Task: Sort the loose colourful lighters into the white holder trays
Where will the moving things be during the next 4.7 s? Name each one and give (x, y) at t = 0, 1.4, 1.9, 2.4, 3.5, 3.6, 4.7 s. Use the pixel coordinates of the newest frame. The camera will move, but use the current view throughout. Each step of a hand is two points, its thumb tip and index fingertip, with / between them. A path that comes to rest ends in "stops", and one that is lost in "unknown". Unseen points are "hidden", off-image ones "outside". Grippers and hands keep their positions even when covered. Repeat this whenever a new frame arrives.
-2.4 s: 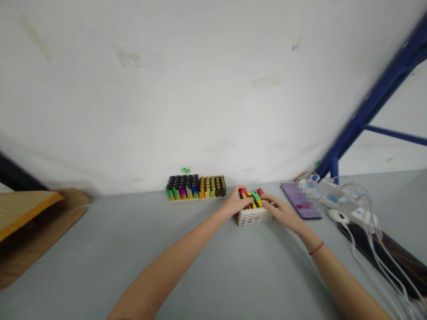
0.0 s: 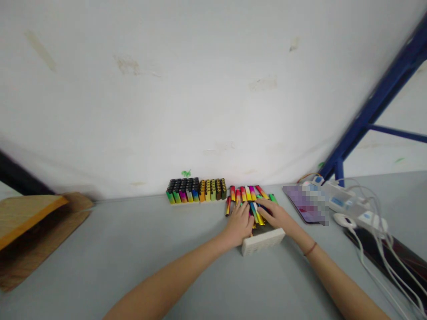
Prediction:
white holder tray: (263, 242) (263, 242) (263, 265) (227, 262) (152, 203) stops
blue and gold lighter: hidden (295, 241) (295, 241) (295, 241) (276, 240) (273, 238) (269, 242)
left hand: (252, 216)/(252, 205) (250, 220)/(248, 204) (253, 233)/(257, 223) (224, 253)/(227, 236) (239, 266)/(245, 238) (243, 265)/(247, 237) (258, 207)/(255, 194)
right hand: (257, 208)/(252, 202) (266, 216)/(257, 204) (275, 260)/(261, 250) (256, 283)/(239, 277) (272, 243)/(275, 234) (271, 237)/(274, 231) (259, 198)/(256, 190)

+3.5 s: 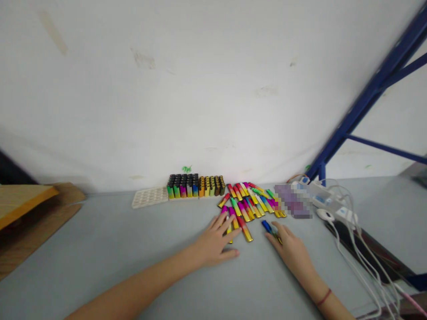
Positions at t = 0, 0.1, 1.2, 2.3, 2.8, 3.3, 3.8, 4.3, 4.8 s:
blue and gold lighter: (271, 231) (267, 229) (265, 233) (265, 233) (265, 233) (261, 229) (257, 224) hidden hidden
left hand: (238, 255)/(243, 229) (242, 254)/(245, 229) (254, 203)/(251, 191) (252, 219)/(253, 208) (256, 226)/(255, 211) (248, 253)/(242, 215) (235, 227)/(228, 207) (226, 228)/(232, 213) (228, 232)/(231, 220)
right hand: (267, 234)/(269, 227) (266, 228)/(268, 224) (255, 195)/(251, 188) (263, 202)/(261, 201) (256, 203)/(256, 201) (264, 227)/(267, 210) (253, 236)/(252, 213) (242, 240)/(236, 223) (239, 227)/(236, 213)

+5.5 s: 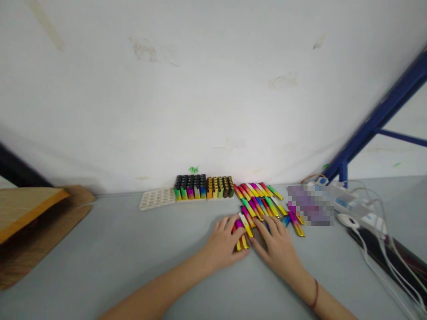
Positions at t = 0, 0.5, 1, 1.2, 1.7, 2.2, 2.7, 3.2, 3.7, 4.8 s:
white holder tray: (191, 200) (191, 200) (191, 200) (191, 200) (191, 200) (191, 200) (191, 200) (194, 207) (188, 222) (201, 252)
bunch of rainbow metallic lighters: (264, 207) (265, 207) (265, 207) (265, 207) (264, 212) (264, 214) stops
bunch of black-topped colourful lighters: (190, 187) (190, 187) (190, 187) (190, 187) (190, 187) (190, 187) (190, 187) (190, 192) (187, 203) (199, 234)
handful of pink and gold lighters: (243, 232) (242, 245) (292, 292) (296, 253) (280, 260) (281, 257) (279, 258) hidden hidden hidden
left hand: (249, 251)/(246, 232) (249, 277)/(249, 232) (298, 311)/(298, 275) (312, 281)/(304, 249) (283, 281)/(272, 231) (300, 298)/(296, 257) (218, 220)/(219, 202) (181, 203)/(187, 195) (165, 218)/(167, 200) (172, 238)/(182, 217)
right hand: (254, 238)/(252, 221) (256, 269)/(243, 249) (303, 318)/(293, 294) (308, 285)/(299, 257) (280, 247)/(275, 222) (281, 220)/(280, 213) (278, 218)/(275, 211) (217, 213)/(212, 206) (199, 210)/(193, 195) (218, 245)/(209, 232)

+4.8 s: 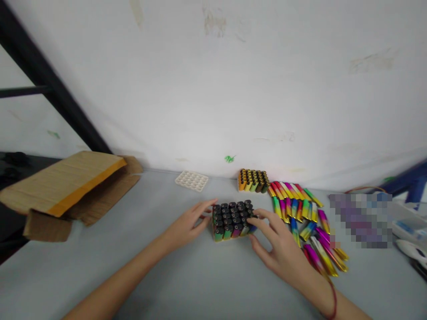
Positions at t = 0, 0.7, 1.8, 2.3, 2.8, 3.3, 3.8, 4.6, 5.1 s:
white holder tray: (234, 237) (221, 240) (227, 239) (226, 239) (227, 240) (226, 239) (229, 239) (235, 237) (236, 238)
left hand: (209, 218)/(219, 201) (211, 211)/(215, 210) (204, 223)/(218, 222) (208, 225)/(216, 230) (217, 224)/(228, 223) (217, 225)/(226, 226) (221, 223)/(230, 211) (222, 236)/(228, 213) (219, 241)/(225, 215)
right hand: (255, 235)/(247, 221) (220, 231)/(216, 207) (228, 239)/(221, 222) (237, 237)/(230, 223) (237, 233)/(230, 220) (238, 232)/(232, 222) (236, 225)/(234, 205) (252, 228)/(247, 217) (257, 227)/(256, 224)

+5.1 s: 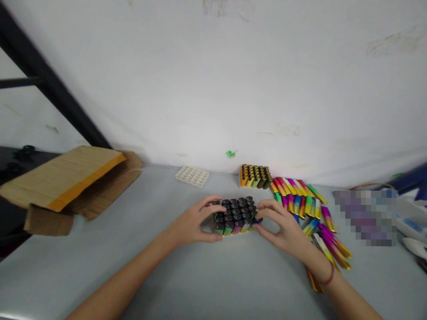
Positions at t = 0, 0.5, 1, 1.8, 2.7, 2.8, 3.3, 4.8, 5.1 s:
white holder tray: (236, 234) (232, 234) (233, 234) (228, 235) (229, 235) (229, 235) (224, 236) (236, 237) (240, 252)
bunch of black-topped colourful lighters: (235, 215) (236, 214) (234, 215) (231, 216) (232, 216) (232, 217) (229, 216) (237, 218) (241, 232)
left hand: (219, 237)/(226, 211) (227, 243)/(237, 226) (211, 220)/(217, 210) (215, 226)/(221, 217) (213, 230)/(220, 224) (212, 229)/(217, 225) (211, 215)/(218, 202) (225, 240)/(222, 197) (229, 256)/(229, 204)
right hand: (259, 224)/(257, 221) (251, 234)/(241, 225) (247, 233)/(239, 217) (237, 229)/(231, 215) (238, 229)/(231, 220) (237, 230)/(231, 219) (228, 225)/(226, 203) (250, 234)/(257, 201) (250, 262)/(250, 214)

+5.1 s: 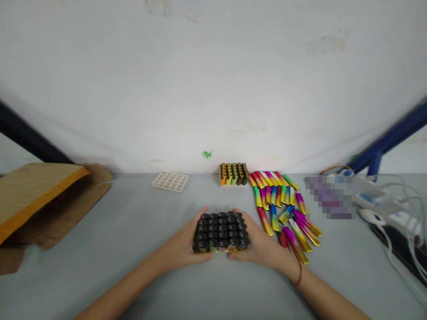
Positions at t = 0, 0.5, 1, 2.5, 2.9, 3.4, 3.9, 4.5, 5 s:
white holder tray: (221, 252) (223, 265) (237, 261) (288, 213) (287, 209) (291, 207) (290, 212) (295, 216) (304, 221)
bunch of black-topped colourful lighters: (221, 231) (222, 239) (236, 236) (282, 193) (280, 192) (280, 191) (279, 189) (276, 191) (275, 192)
left hand: (210, 258)/(208, 206) (215, 263)/(205, 210) (235, 257)/(218, 206) (285, 197)/(266, 182) (280, 200)/(265, 180) (279, 196)/(265, 179) (276, 194)/(265, 181) (274, 199)/(276, 187) (284, 215)/(295, 204)
right hand: (232, 259)/(229, 212) (235, 269)/(233, 222) (242, 263)/(248, 219) (291, 198)/(289, 205) (296, 196)/(295, 199) (298, 202)/(295, 201) (309, 202)/(304, 212) (316, 203)/(303, 205) (326, 204)/(307, 206)

